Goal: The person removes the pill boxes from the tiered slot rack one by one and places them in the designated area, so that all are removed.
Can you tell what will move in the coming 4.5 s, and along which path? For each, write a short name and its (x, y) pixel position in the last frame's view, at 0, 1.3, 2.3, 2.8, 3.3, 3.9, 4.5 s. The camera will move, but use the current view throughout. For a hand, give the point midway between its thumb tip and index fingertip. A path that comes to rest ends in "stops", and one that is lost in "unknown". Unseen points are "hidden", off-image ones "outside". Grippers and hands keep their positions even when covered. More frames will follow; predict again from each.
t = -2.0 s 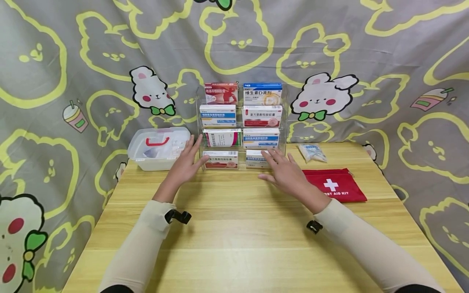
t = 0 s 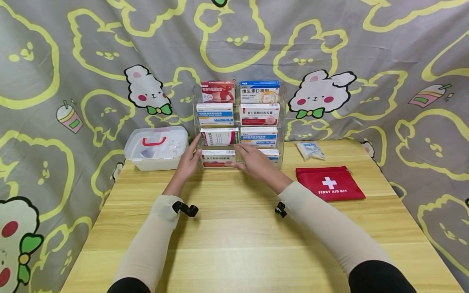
white and red pill box: (218, 159) (218, 158) (219, 158) (220, 154) (220, 151) (221, 148) (222, 152)
right hand: (232, 154) (230, 153) (232, 151) (234, 148) (236, 145) (236, 141) (239, 145)

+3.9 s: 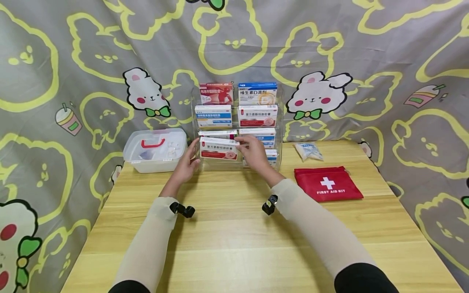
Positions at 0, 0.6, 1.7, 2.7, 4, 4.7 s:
white and red pill box: (219, 149) (221, 153) (226, 178) (229, 189) stops
right hand: (235, 143) (237, 146) (242, 169) (245, 179) (243, 184) (241, 197)

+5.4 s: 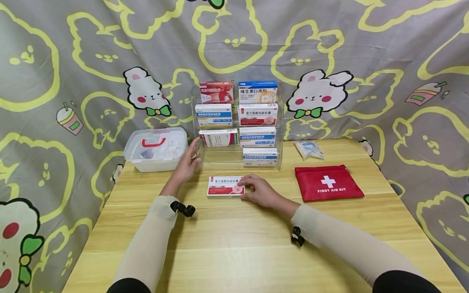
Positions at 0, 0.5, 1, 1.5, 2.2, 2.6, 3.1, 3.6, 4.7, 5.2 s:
white and red pill box: (226, 186) (223, 181) (221, 176) stops
right hand: (239, 192) (236, 186) (232, 182) (232, 181) (233, 180) (238, 177) (249, 169) (266, 155) (270, 153) (270, 154)

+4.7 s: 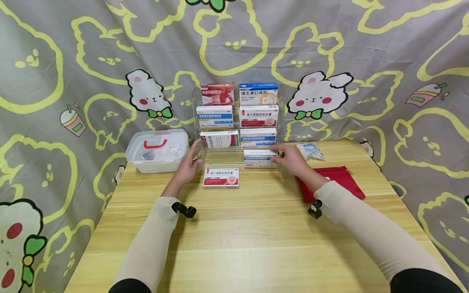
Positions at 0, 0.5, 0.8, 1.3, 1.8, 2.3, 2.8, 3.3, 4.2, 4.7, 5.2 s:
white and blue pill box: (261, 159) (261, 160) (261, 160) (260, 160) (260, 159) (259, 153) (258, 150) (259, 157) (264, 185) stops
right hand: (270, 154) (271, 155) (270, 155) (270, 156) (270, 154) (268, 149) (269, 145) (270, 150) (272, 174) (273, 176) (270, 179)

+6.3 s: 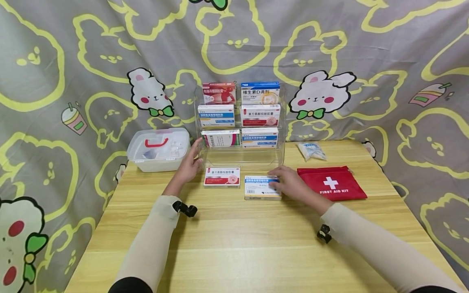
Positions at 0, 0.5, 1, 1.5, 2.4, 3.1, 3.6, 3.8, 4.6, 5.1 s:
white and blue pill box: (263, 187) (262, 188) (262, 188) (262, 188) (261, 184) (259, 179) stops
right hand: (269, 180) (262, 195) (262, 195) (261, 195) (260, 191) (258, 185) (257, 184) (257, 185) (255, 175) (248, 154)

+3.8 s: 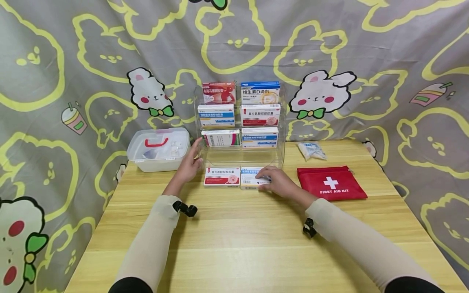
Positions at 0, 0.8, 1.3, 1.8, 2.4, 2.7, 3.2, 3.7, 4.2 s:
right hand: (257, 184) (255, 175) (248, 154) (239, 133) (236, 128) stops

